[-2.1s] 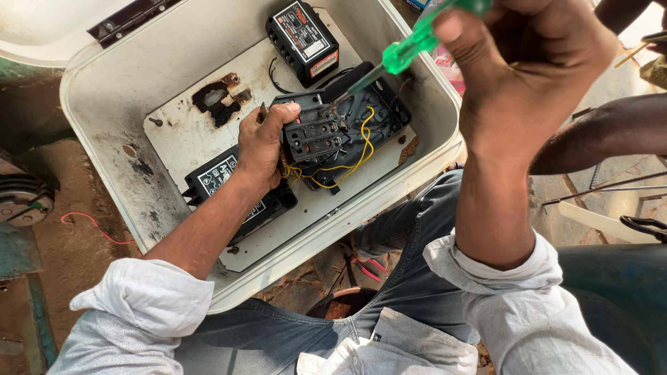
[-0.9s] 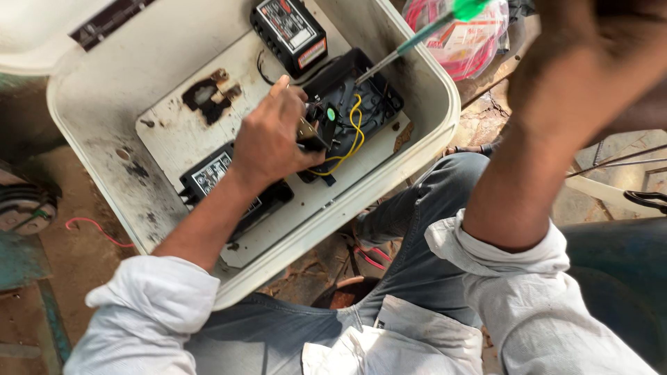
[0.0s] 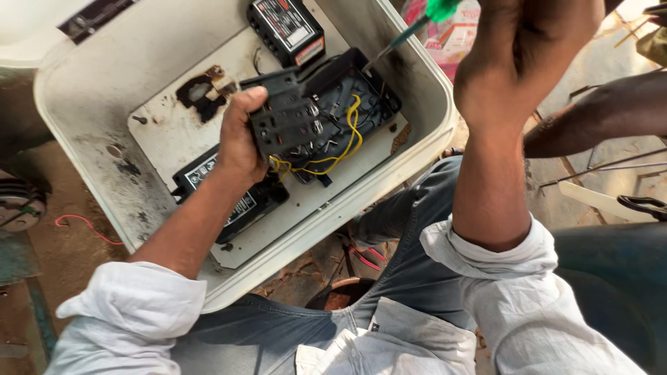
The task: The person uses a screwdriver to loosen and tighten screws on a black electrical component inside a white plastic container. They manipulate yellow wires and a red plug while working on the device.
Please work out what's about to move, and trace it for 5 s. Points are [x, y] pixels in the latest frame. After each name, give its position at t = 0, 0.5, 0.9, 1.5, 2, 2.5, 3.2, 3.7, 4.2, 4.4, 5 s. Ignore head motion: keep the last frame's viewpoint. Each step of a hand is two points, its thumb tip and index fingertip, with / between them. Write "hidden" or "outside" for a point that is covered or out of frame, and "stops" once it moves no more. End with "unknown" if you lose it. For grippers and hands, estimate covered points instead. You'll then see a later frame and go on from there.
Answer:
green-handled screwdriver: [440, 8] [417, 48] [407, 49] [517, 8] [428, 47] [422, 52] [395, 95] [383, 75] [362, 61] [359, 54] [338, 7]
black contactor with red coil: [280, 112] [281, 112] [285, 117] [301, 117] [271, 108] [278, 110] [284, 111] [275, 108] [284, 113] stops
left hand: [260, 92]/[275, 94] [258, 94]/[263, 96] [263, 97]/[263, 101] [322, 135]/[275, 109] [252, 93]/[247, 91] [259, 95]/[253, 98] [265, 94]/[249, 101] [258, 94]/[256, 96] [262, 94]/[264, 100] [267, 95]/[272, 100] [266, 91]/[281, 101]
right hand: outside [506, 7]/outside outside outside/[582, 21] [518, 20]/[530, 0] [509, 23]/[508, 6] [430, 68]/[486, 17] [451, 51]/outside [449, 42]/outside [423, 31]/outside [326, 47]/[331, 16]

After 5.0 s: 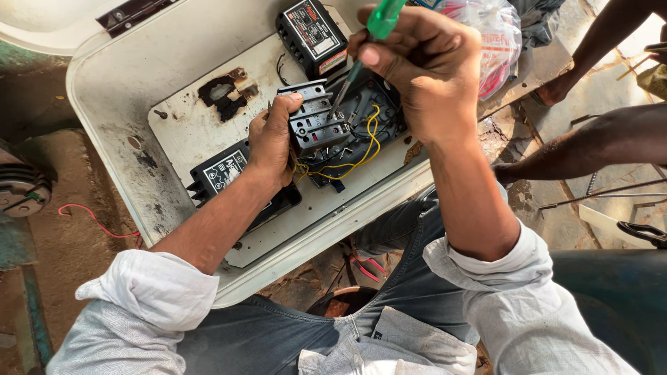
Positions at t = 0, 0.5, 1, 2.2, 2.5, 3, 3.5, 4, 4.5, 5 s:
green-handled screwdriver: [380, 25] [377, 34] [431, 21] [432, 50] [449, 41] [427, 48] [419, 49] [454, 81] [415, 124] [445, 97]
black contactor with red coil: [313, 116] [314, 115] [310, 114] [292, 105] [295, 106] [296, 109] [297, 108] [302, 111] [310, 119] [308, 118]
left hand: [296, 96]/[306, 107] [296, 95]/[304, 109] [295, 95]/[294, 105] [281, 90]/[270, 94] [282, 90]/[268, 95] [286, 92]/[273, 95] [283, 91]/[281, 100] [285, 94]/[293, 101] [298, 100]/[295, 109] [293, 97]/[298, 103]
right hand: [365, 60]/[373, 32] [347, 65]/[358, 39] [391, 56]/outside [385, 65]/[425, 39] [395, 52]/[431, 24] [389, 60]/[430, 35] [375, 69]/[419, 33] [415, 53]/[513, 3] [540, 95]/[484, 104] [514, 44]/[473, 106]

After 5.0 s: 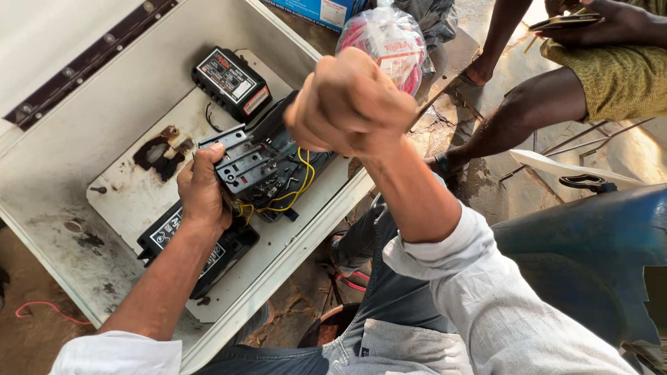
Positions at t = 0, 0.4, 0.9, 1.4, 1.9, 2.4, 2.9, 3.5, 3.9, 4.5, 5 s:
green-handled screwdriver: [309, 132] [319, 107] [284, 96] [263, 86] [248, 74] [299, 72] [305, 92] [315, 68] [322, 73] [300, 105] [347, 62]
black contactor with red coil: [239, 161] [247, 165] [225, 158] [221, 159] [220, 155] [221, 154] [236, 158] [216, 153] [223, 159] [218, 161] [216, 164]
left hand: [217, 148]/[226, 150] [224, 147]/[233, 153] [200, 139]/[217, 140] [196, 138]/[213, 140] [197, 137]/[211, 142] [199, 144]/[203, 148] [268, 168]/[216, 150] [192, 146]/[195, 145] [201, 154]/[191, 149] [196, 157]/[181, 150] [183, 153]/[179, 148]
right hand: [350, 76]/[348, 128] [288, 50]/[281, 70] [279, 70]/[281, 1] [246, 119]/[249, 101] [248, 111]/[241, 86] [268, 93]/[283, 70] [286, 110]/[297, 97] [292, 84]/[385, 15] [288, 85]/[415, 14] [261, 113]/[392, 26] [309, 74]/[445, 3]

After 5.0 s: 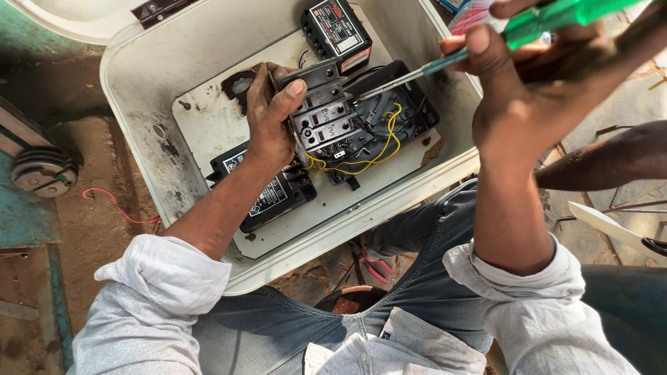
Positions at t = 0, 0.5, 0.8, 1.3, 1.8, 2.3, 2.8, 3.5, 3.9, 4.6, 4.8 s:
green-handled screwdriver: [521, 31] [521, 18] [480, 36] [493, 40] [498, 30] [528, 32] [500, 34] [406, 95] [409, 82] [527, 93] [530, 86]
black contactor with red coil: [317, 106] [324, 107] [328, 99] [317, 87] [307, 83] [307, 87] [308, 106] [330, 103] [343, 80] [334, 105] [355, 125]
left hand: [295, 84]/[285, 79] [307, 93]/[292, 75] [320, 82]/[299, 80] [299, 71]/[291, 77] [285, 62]/[278, 69] [281, 70]/[273, 74] [285, 92]/[274, 78] [255, 63]/[341, 88] [277, 85]/[348, 83] [306, 101]/[325, 105] [332, 131]/[345, 111]
right hand: [477, 33]/outside [498, 12]/outside [457, 34]/outside [465, 26]/outside [469, 20]/outside [488, 14]/outside [488, 34]/outside [398, 111]/[375, 56] [387, 104]/[395, 66] outside/[618, 98] outside/[576, 79]

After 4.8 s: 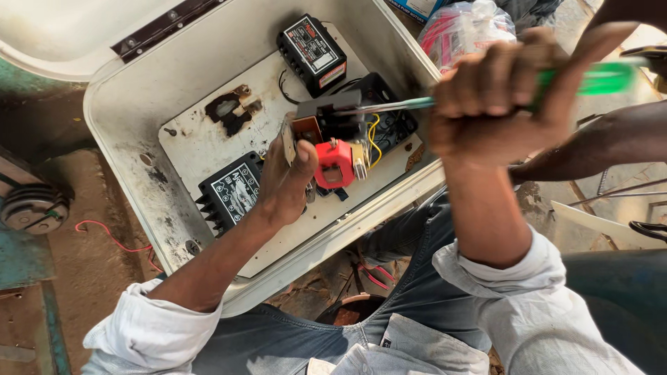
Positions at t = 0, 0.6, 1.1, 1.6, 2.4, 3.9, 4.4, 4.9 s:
green-handled screwdriver: [490, 92] [519, 106] [533, 93] [517, 104] [470, 114] hidden hidden [504, 46]
black contactor with red coil: [328, 141] [315, 135] [311, 134] [312, 130] [302, 125] [237, 196] [238, 201] [236, 167]
plastic bag of pink wire coils: [465, 37] [465, 37] [465, 37] [465, 37] [465, 37] [465, 37] [465, 37] [508, 64]
left hand: [303, 150]/[319, 127] [249, 124]/[308, 124] [239, 126]/[303, 117] [252, 119]/[314, 120] [227, 105]/[303, 101] [239, 162]/[241, 167] [238, 168]/[241, 151] [237, 134]/[228, 125]
right hand: [614, 51]/[529, 83] [651, 61]/[554, 114] [643, 42]/[567, 98] [607, 55]/[527, 110] [592, 78]/[558, 114] unknown

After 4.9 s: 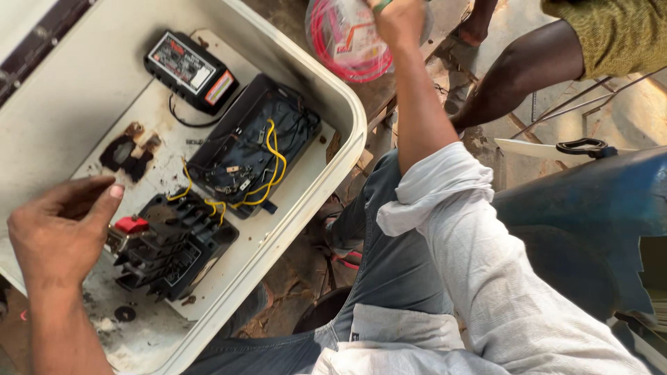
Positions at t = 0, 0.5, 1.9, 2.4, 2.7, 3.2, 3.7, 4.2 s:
green-handled screwdriver: [381, 5] [403, 4] [392, 13] outside outside outside [385, 14] hidden
plastic bag of pink wire coils: [354, 33] [391, 3] [401, 0] [395, 3] [381, 14] [378, 19] [373, 36] [403, 24]
left hand: [114, 190]/[102, 184] [196, 69]/[193, 57] [352, 17]/[362, 8] [347, 11]/[360, 4] [358, 8]/[354, 6] [358, 12]/[353, 0] [353, 11]/[355, 5] [137, 91]/[122, 71]
right hand: outside [379, 26]/[385, 17] [374, 31]/[385, 14] outside outside/[384, 8] outside [367, 19]/[380, 11] outside

